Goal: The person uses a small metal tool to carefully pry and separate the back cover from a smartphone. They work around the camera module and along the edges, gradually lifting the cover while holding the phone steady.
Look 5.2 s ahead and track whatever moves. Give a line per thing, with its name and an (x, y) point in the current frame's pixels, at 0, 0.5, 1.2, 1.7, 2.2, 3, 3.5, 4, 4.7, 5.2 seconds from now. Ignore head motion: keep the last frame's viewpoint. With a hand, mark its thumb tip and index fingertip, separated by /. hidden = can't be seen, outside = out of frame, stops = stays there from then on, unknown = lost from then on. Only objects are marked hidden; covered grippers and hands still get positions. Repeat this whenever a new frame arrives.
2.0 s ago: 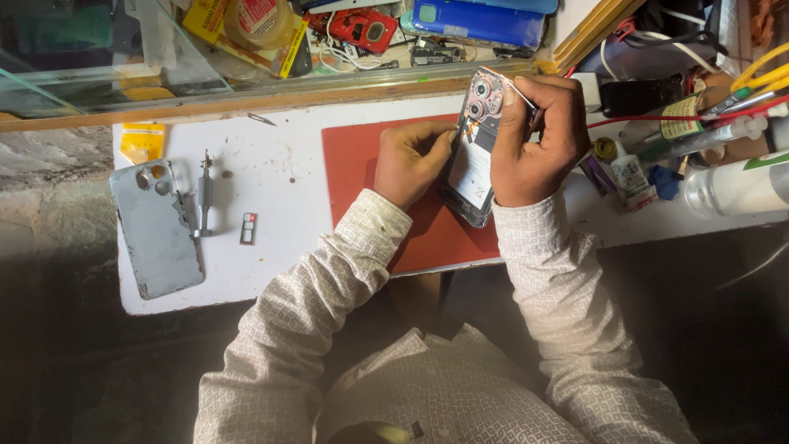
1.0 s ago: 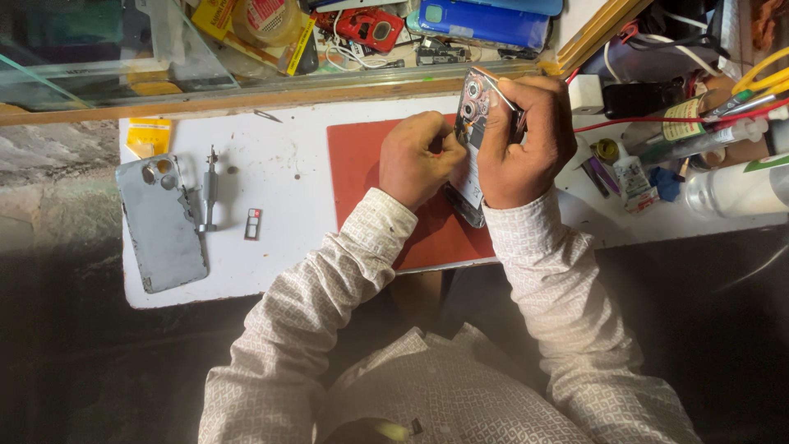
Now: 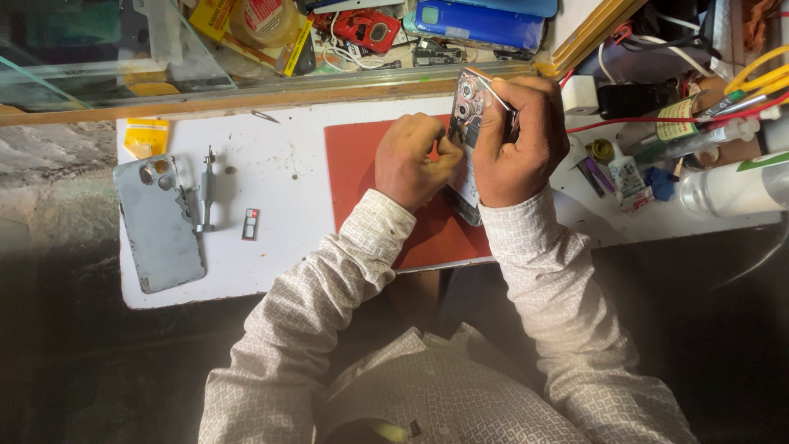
left hand: (445, 140)/(436, 142) (440, 128)/(448, 119) (451, 130)/(453, 126) (448, 131)/(448, 131) (450, 131)/(455, 126) (448, 130)/(451, 127) (447, 132)/(454, 122) (447, 130)/(447, 131) (448, 136)/(435, 138) (443, 135)/(434, 134)
right hand: (491, 93)/(501, 87) (515, 85)/(525, 83) (507, 93)/(516, 92) (502, 94)/(512, 89) (507, 92)/(517, 90) (499, 96)/(508, 91) (503, 91)/(514, 88) (491, 99)/(501, 94) (483, 100)/(488, 88) (479, 99)/(485, 89)

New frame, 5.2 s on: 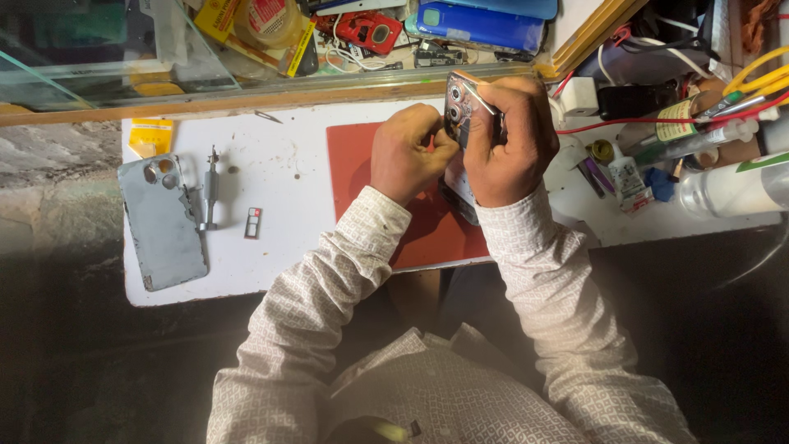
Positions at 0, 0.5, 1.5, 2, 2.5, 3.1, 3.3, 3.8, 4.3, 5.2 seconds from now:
smartphone with exposed internals: (466, 143) (466, 144) (491, 144) (496, 145) (488, 147) (486, 147) (486, 147) (484, 147) (474, 147) (467, 145)
left hand: (444, 136)/(435, 135) (442, 138)/(429, 140) (417, 122)/(415, 127) (455, 131)/(465, 127) (458, 132)/(466, 127) (445, 134)/(463, 123) (458, 137)/(464, 129) (454, 136)/(463, 128) (451, 134)/(444, 137) (446, 139)/(433, 138)
right hand: (480, 101)/(486, 91) (482, 102)/(487, 91) (526, 92)/(537, 90) (539, 95)/(551, 90) (520, 100)/(533, 98) (516, 98)/(529, 97) (516, 98)/(529, 97) (515, 100)/(525, 98) (493, 104)/(501, 97) (480, 105)/(487, 95)

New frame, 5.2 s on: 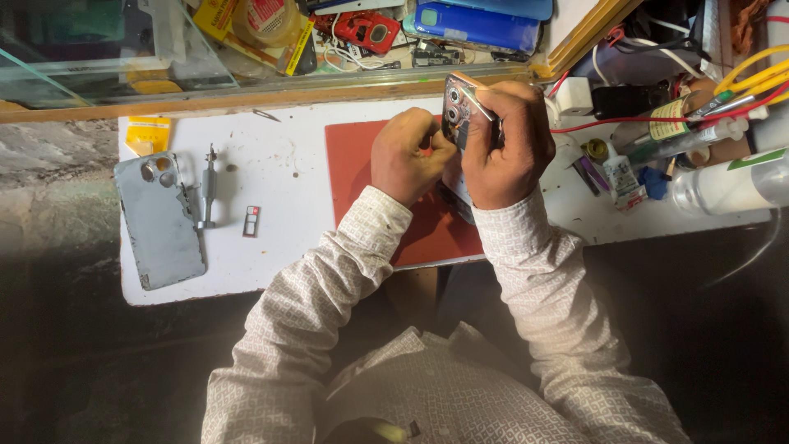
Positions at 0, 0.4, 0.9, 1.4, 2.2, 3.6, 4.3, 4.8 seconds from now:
smartphone with exposed internals: (464, 144) (466, 144) (482, 144) (485, 144) (474, 149) (436, 144) (434, 144) (424, 145)
small metal pry tool: hidden hidden hidden (542, 92) (517, 106) (447, 100) (434, 106) (424, 110)
left hand: (442, 139)/(430, 138) (444, 140)/(432, 142) (424, 123)/(425, 113) (455, 137)/(469, 122) (447, 118)/(443, 140) (389, 115)/(429, 87) (389, 121)/(430, 92) (396, 118)/(429, 94)
right hand: (477, 105)/(484, 95) (481, 103)/(488, 93) (513, 98)/(524, 94) (529, 92)/(537, 87) (501, 100)/(513, 95) (447, 109)/(445, 88) (450, 102)/(451, 92) (432, 119)/(432, 106)

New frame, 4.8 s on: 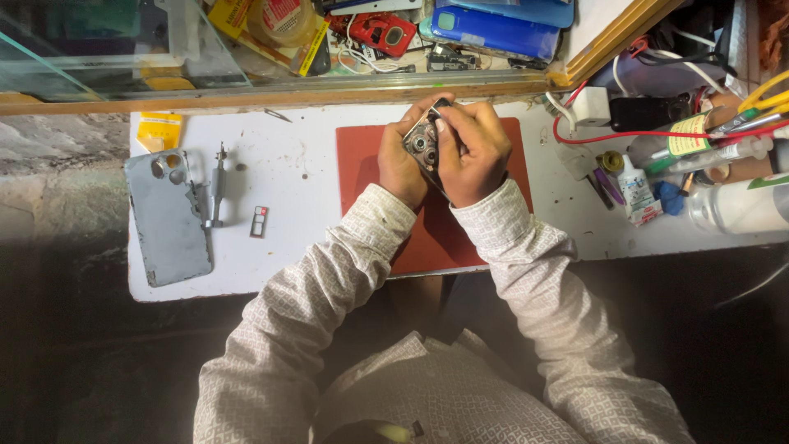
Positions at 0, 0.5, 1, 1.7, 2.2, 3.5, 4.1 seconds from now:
left hand: (407, 120)/(441, 97) (409, 116)/(445, 95) (404, 118)/(440, 97) (405, 118)/(439, 97) (405, 123)/(444, 102) (395, 109)/(442, 98) (394, 112)/(440, 99)
right hand: (443, 122)/(444, 109) (440, 120)/(442, 108) (441, 121)/(440, 112) (451, 115)/(452, 103) (424, 140)/(425, 128) (439, 119)/(443, 114) (435, 122)/(437, 129)

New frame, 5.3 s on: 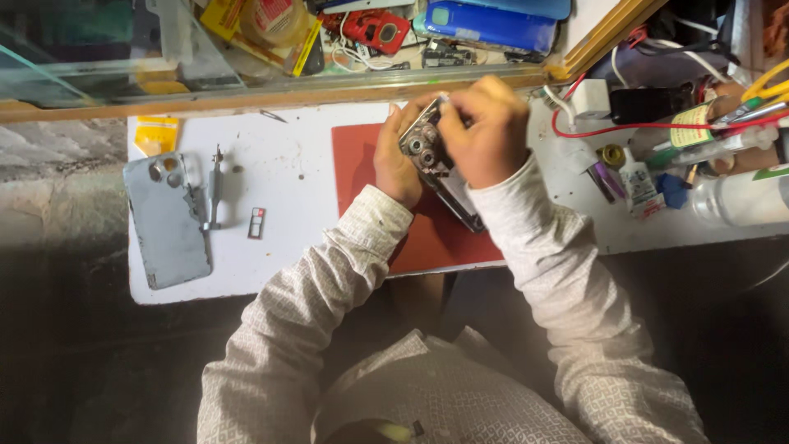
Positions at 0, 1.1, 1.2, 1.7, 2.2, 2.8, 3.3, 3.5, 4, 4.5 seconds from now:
smartphone with exposed internals: (444, 158) (444, 158) (445, 160) (460, 150) (455, 129) (445, 129) (443, 128) (441, 128) (437, 130) (431, 131)
small metal pry tool: (445, 100) (447, 100) (449, 103) (491, 107) (493, 108) (473, 111) (474, 111) (470, 114) (462, 117) (457, 122)
left hand: (389, 105)/(438, 93) (389, 104)/(439, 95) (393, 102)/(447, 97) (397, 88)/(448, 89) (415, 95)/(424, 81) (415, 93)/(428, 79) (404, 99)/(426, 79) (401, 100)/(420, 81) (400, 104)/(415, 85) (393, 112)/(406, 92)
right hand: (434, 113)/(438, 114) (452, 107)/(455, 112) (458, 115)/(466, 121) (489, 115)/(498, 115) (482, 104)/(493, 101) (464, 109)/(474, 102) (463, 108)/(474, 101) (461, 113)/(470, 105) (457, 118)/(465, 107) (454, 122)/(463, 111)

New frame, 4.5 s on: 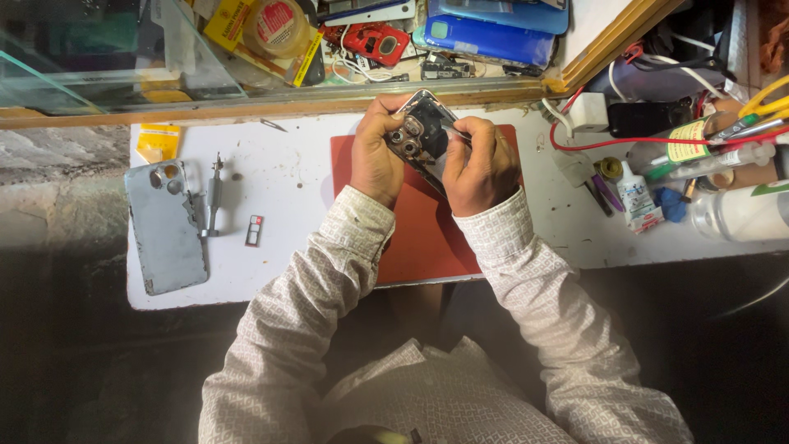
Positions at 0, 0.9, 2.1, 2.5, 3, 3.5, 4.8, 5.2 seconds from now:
left hand: (395, 121)/(408, 102) (397, 115)/(418, 94) (403, 108)/(421, 88) (404, 110)/(416, 96) (398, 118)/(422, 93) (397, 118)/(421, 93) (399, 119)/(421, 101) (400, 115)/(419, 104)

